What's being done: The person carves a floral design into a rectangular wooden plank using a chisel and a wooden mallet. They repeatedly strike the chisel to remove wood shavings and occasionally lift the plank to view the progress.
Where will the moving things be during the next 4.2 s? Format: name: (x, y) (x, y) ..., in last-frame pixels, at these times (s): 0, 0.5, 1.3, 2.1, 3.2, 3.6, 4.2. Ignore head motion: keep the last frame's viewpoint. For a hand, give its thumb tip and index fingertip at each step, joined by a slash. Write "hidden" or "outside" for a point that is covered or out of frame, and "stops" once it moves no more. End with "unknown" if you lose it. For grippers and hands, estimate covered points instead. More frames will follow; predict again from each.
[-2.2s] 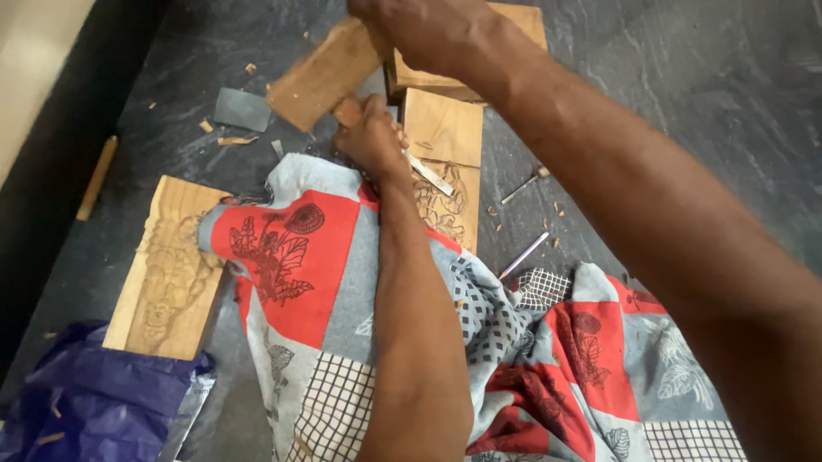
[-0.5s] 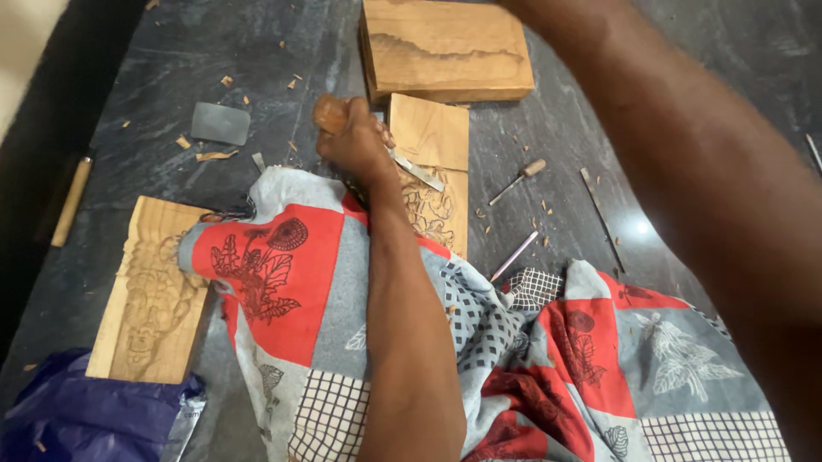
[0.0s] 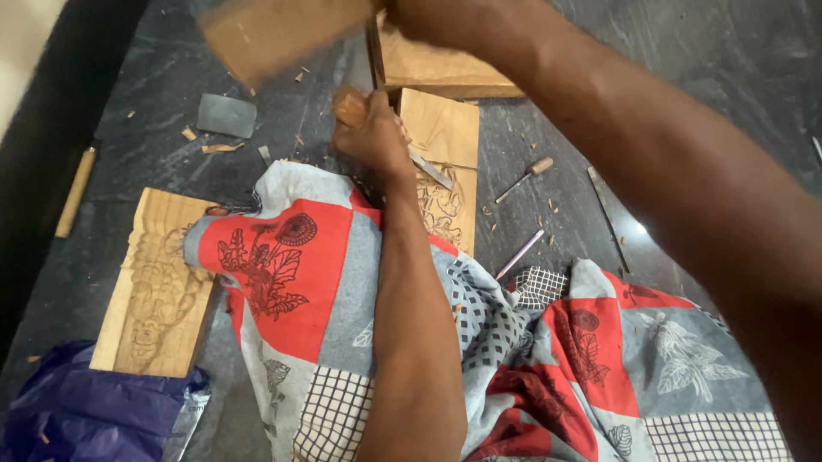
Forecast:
wide chisel with wooden handle: (396, 144) (395, 148) (385, 132) (490, 73) (433, 86) (439, 96) (479, 102)
wooden mallet: hidden hidden (569, 229) (542, 235) (535, 235) stops
left hand: (379, 93)/(380, 101) (374, 98)/(374, 108) (334, 90)/(340, 90) (513, 43)/(506, 42) (436, 5)/(426, 19) (461, 32)/(451, 31) (516, 87)/(511, 90)

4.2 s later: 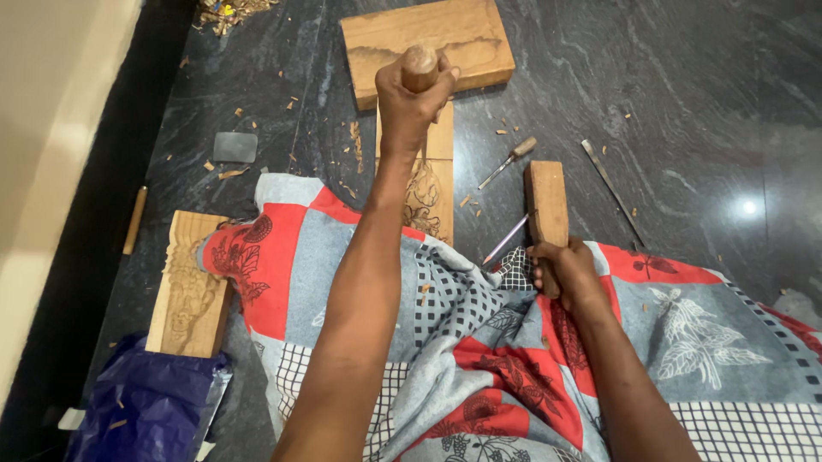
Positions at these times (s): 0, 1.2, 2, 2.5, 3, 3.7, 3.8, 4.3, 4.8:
wide chisel with wooden handle: (420, 92) (405, 101) (409, 100) (408, 104) (402, 111) (413, 104) (418, 99) (406, 108) (406, 114)
wooden mallet: (547, 221) (563, 210) (618, 68) outside (589, 38) (668, 64) (697, 44) (565, 59) (649, 82)
left hand: (453, 70)/(448, 74) (427, 50)/(421, 56) (438, 83)/(436, 83) (434, 95)/(436, 93) (416, 77)/(414, 71) (431, 83)/(431, 78) (444, 90)/(444, 86) (425, 80)/(425, 74) (420, 78)/(420, 73)
right hand: (535, 252)/(540, 245) (543, 236)/(550, 233) (566, 139)/(624, 107) (523, 53)/outside (582, 89)/(632, 53) (624, 109)/(696, 76) (633, 89)/(709, 39) (575, 130)/(618, 90) (618, 138)/(683, 114)

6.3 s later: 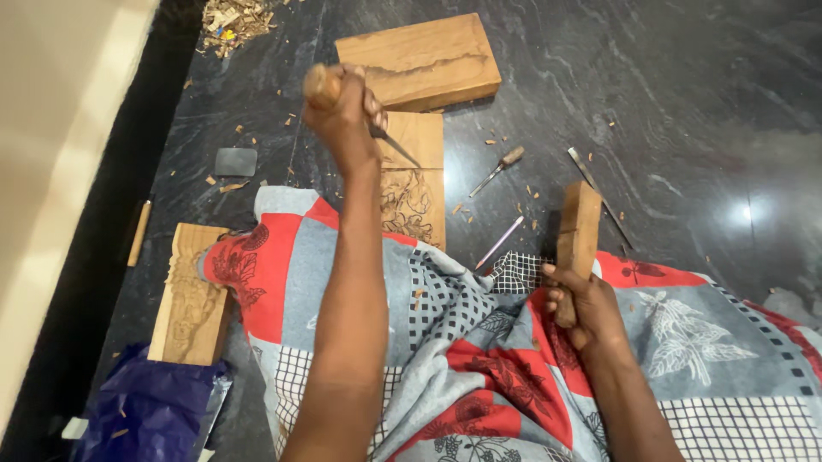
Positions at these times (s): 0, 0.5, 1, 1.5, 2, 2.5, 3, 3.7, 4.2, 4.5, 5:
wide chisel with wooden handle: (365, 119) (361, 117) (379, 85) (375, 114) (497, 157) (493, 148) (476, 139) (485, 142) (494, 140) (488, 139) (488, 132)
wooden mallet: (575, 250) (552, 248) (550, 246) (549, 247) (552, 242) (549, 237) (683, 127) (593, 118) (598, 102) (625, 101) (673, 151)
left hand: (362, 73)/(356, 67) (369, 70)/(359, 68) (365, 65)/(348, 50) (373, 53)/(362, 56) (565, 140)/(547, 126) (558, 129)/(535, 118) (531, 116)/(509, 106) (528, 120)/(520, 99) (530, 117)/(526, 101) (533, 115)/(528, 100) (532, 111)/(524, 90)
right hand: (548, 270)/(557, 272) (536, 265)/(538, 268) (534, 264)/(536, 266) (532, 265)/(536, 266) (536, 261)/(539, 263) (536, 260)/(541, 262) (597, 190)/(627, 173) (586, 166)/(607, 146) (598, 154)/(620, 127) (601, 166)/(624, 135) (616, 205)/(646, 191)

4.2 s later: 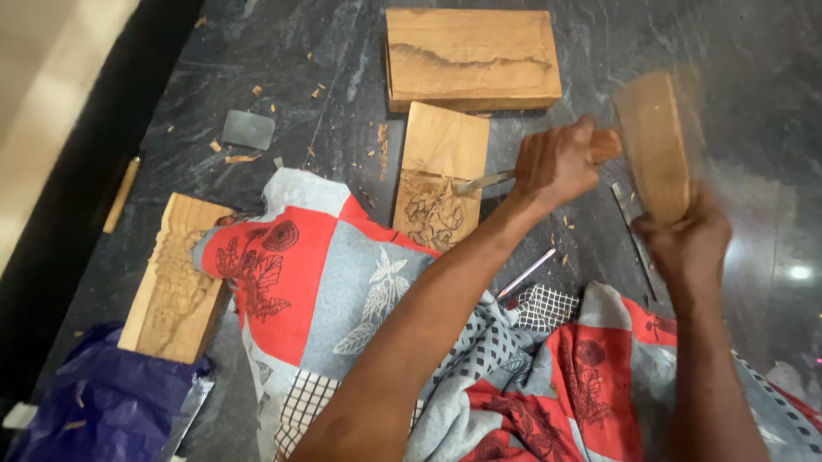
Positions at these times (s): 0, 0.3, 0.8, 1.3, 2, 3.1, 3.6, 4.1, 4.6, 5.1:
wide chisel with wooden handle: (537, 168) (532, 166) (537, 160) (532, 149) (532, 149) (389, 88) (359, 88) (379, 97) (380, 97) (377, 104)
wooden mallet: (659, 157) (687, 163) (727, 226) (782, 228) (676, 137) (563, 259) stops
left hand: (583, 153)/(583, 136) (588, 154)/(587, 137) (590, 149)/(590, 126) (587, 137)/(578, 113) (573, 132)/(570, 114) (415, 22)/(401, 26) (348, 29)/(333, 30) (363, 35)/(352, 39) (365, 43)/(354, 42) (388, 50)/(370, 38)
right hand: (647, 209)/(676, 188) (646, 222)/(677, 196) (655, 266)/(688, 258) (711, 235)/(730, 240) (644, 200)/(668, 179) (545, 284)/(576, 265) (468, 192)/(470, 191) (548, 296)/(581, 267) (533, 300)/(578, 260) (535, 300)/(577, 260)

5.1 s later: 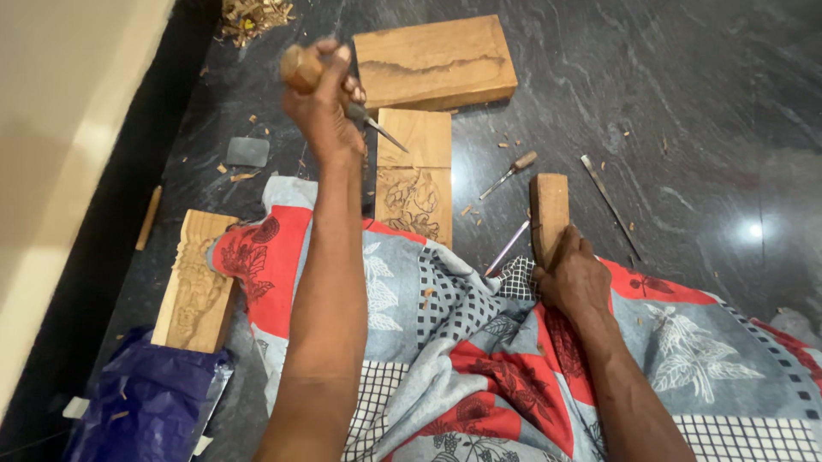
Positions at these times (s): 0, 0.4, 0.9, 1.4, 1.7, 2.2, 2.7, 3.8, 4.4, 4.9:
wide chisel with wooden handle: (344, 103) (335, 100) (342, 111) (344, 108) (348, 109) (314, 110) (314, 109) (315, 121) stops
left hand: (344, 56)/(329, 49) (323, 43)/(319, 43) (323, 49)/(320, 55) (320, 44)/(318, 56) (329, 46)/(328, 61) (281, 48)/(288, 63) (280, 62)/(276, 72) (247, 59)/(280, 80) (250, 59)/(283, 79) (254, 59)/(286, 79)

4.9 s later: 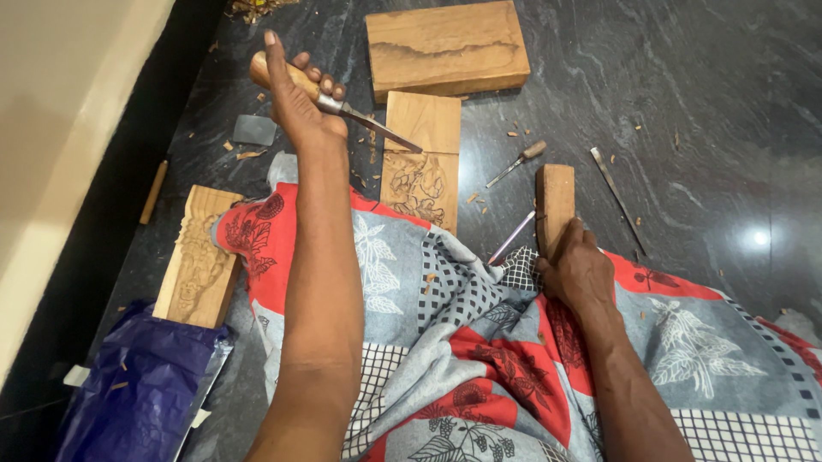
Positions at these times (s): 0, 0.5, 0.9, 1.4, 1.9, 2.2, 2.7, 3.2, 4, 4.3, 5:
wide chisel with wooden handle: (330, 105) (332, 105) (333, 104) (366, 107) (620, 204) (622, 187) (668, 187) (649, 173) (627, 190) (630, 191) (634, 196)
wooden plank with flower carving: (421, 167) (421, 167) (421, 167) (421, 167) (421, 167) (427, 153) (544, 141) (585, 158) (571, 153) (576, 155) (580, 152)
left hand: (266, 36)/(297, 59) (268, 37)/(299, 60) (268, 38)/(300, 60) (333, 42)/(353, 59) (496, 147)/(414, 105) (469, 171)/(395, 122) (533, 181)/(602, 192) (477, 115)/(485, 69) (547, 174)/(531, 95) (563, 158)/(541, 102) (547, 122)/(541, 107)
right hand: (539, 264)/(578, 221) (539, 264)/(578, 221) (540, 264)/(579, 222) (543, 240)/(586, 203) (588, 214)/(584, 208) (600, 195)/(595, 198) (640, 190)/(638, 183) (594, 221)/(585, 191) (573, 226)/(579, 185) (574, 229)/(578, 186) (584, 224)/(586, 181)

